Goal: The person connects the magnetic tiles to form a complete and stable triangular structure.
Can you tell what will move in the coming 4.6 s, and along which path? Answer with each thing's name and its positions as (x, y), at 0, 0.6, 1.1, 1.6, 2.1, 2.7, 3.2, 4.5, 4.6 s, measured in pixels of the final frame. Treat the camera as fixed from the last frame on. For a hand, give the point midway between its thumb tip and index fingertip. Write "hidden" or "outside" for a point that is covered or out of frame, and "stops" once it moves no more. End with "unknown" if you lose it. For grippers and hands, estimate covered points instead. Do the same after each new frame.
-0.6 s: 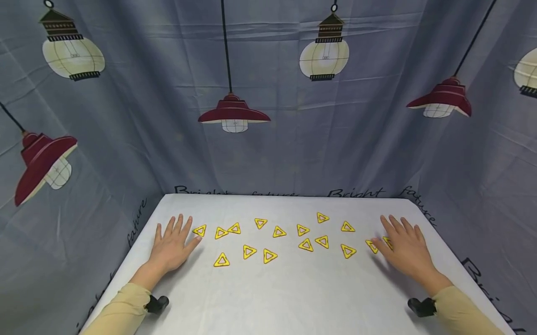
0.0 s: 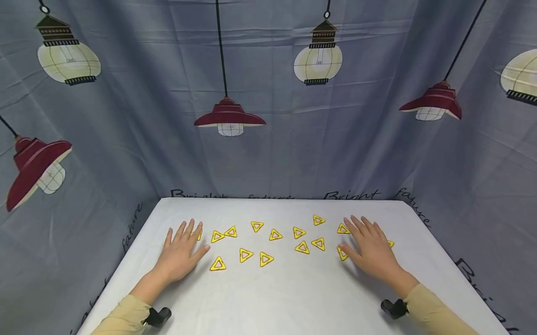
yellow triangular magnetic tile: (218, 265) (218, 265) (218, 265) (218, 265) (218, 265) (219, 265) (220, 264) (238, 278) (240, 280)
left hand: (209, 237) (219, 246) (218, 255) (221, 263) (223, 265) (224, 264) (224, 265) (244, 278) (247, 279)
right hand: (348, 234) (325, 244) (305, 255) (286, 266) (275, 265) (269, 258) (267, 259) (275, 265) (275, 265)

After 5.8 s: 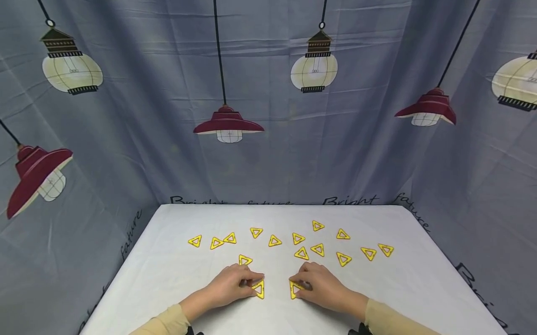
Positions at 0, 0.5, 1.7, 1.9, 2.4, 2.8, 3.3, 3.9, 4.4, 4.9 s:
yellow triangular magnetic tile with red back: (294, 289) (295, 290) (292, 287) (290, 285) (286, 285) (284, 284) (293, 279) stops

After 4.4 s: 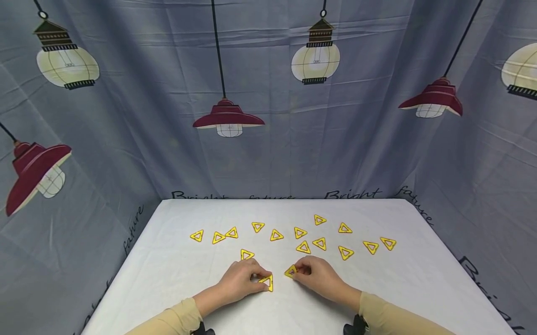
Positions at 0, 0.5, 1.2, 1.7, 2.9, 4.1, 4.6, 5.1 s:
yellow triangular magnetic tile: (268, 282) (267, 282) (268, 282) (277, 278) (287, 277) stops
left hand: (275, 283) (275, 283) (277, 283) (284, 280) (295, 278) stops

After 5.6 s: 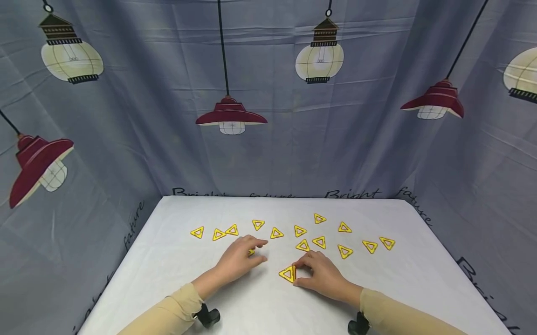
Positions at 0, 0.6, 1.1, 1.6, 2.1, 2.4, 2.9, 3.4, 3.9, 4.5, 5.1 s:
yellow triangular magnetic tile with red back: (198, 233) (198, 233) (198, 232) (198, 231) (198, 232) (199, 236) (199, 242) (205, 251) (217, 262) (259, 275) (263, 273)
left hand: (271, 252) (212, 231) (202, 234) (203, 234) (202, 236) (202, 239) (203, 246) (209, 254) (224, 267) (265, 280) (268, 278)

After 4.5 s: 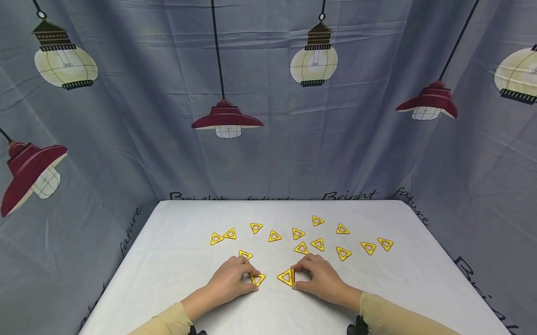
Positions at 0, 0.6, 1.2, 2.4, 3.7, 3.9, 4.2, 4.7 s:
yellow triangular magnetic tile with red back: (258, 279) (261, 278) (260, 277) (271, 270) (282, 271) stops
left hand: (264, 284) (266, 282) (268, 283) (279, 274) (288, 274) stops

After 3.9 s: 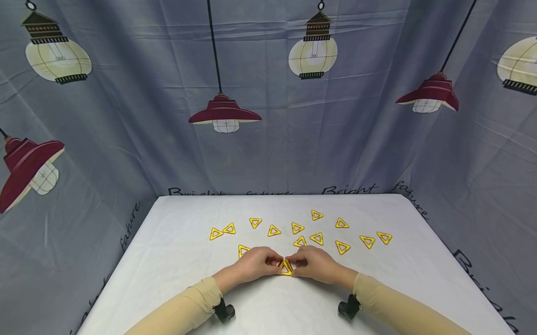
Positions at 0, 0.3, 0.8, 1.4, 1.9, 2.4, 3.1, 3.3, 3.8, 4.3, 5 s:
left hand: (288, 268) (289, 269) (286, 270) (282, 264) (283, 264) (283, 264) (248, 244) (245, 248) (245, 252) stops

